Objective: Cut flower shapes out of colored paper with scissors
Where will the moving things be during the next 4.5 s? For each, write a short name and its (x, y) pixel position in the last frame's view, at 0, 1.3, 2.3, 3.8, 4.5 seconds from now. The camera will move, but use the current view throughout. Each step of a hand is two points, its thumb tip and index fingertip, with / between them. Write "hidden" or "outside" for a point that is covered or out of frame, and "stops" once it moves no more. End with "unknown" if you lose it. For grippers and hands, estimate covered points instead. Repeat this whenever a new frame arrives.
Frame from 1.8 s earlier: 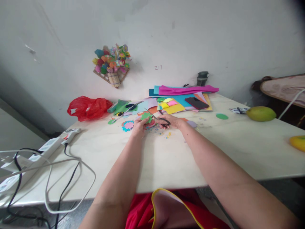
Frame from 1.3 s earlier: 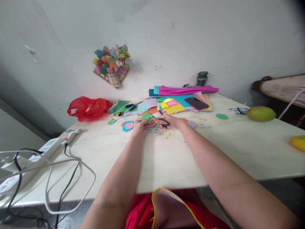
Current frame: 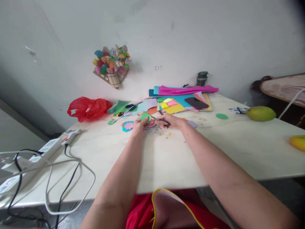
green paper flower cutout: (145, 117) (151, 120) (146, 117) stops
black-handled scissors: (159, 120) (158, 114) (156, 123) stops
left hand: (150, 117)/(148, 119) (156, 123)/(154, 123) (149, 118)/(148, 118) stops
right hand: (154, 124)/(159, 126) (155, 121)/(154, 116) (150, 125)/(154, 125) stops

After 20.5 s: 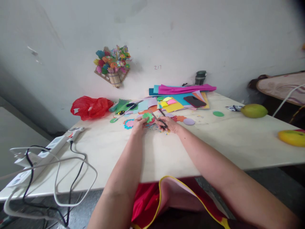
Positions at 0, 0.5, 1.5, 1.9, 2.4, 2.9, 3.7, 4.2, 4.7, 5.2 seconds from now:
green paper flower cutout: (148, 117) (148, 117) (155, 120) (155, 119) (153, 119) (150, 118) (147, 117) stops
black-handled scissors: (159, 120) (159, 121) (162, 114) (164, 113) (162, 114) (160, 119) stops
left hand: (150, 117)/(146, 118) (150, 118)/(147, 119) (156, 121)/(156, 117) (156, 123)/(157, 119) (152, 117)/(152, 118) (153, 118)/(151, 120) (151, 117)/(149, 117) stops
right hand: (153, 122)/(157, 124) (153, 122)/(157, 125) (157, 119)/(159, 116) (160, 118)/(161, 114) (157, 118)/(160, 117) (155, 121)/(157, 121) (154, 122)/(158, 125) stops

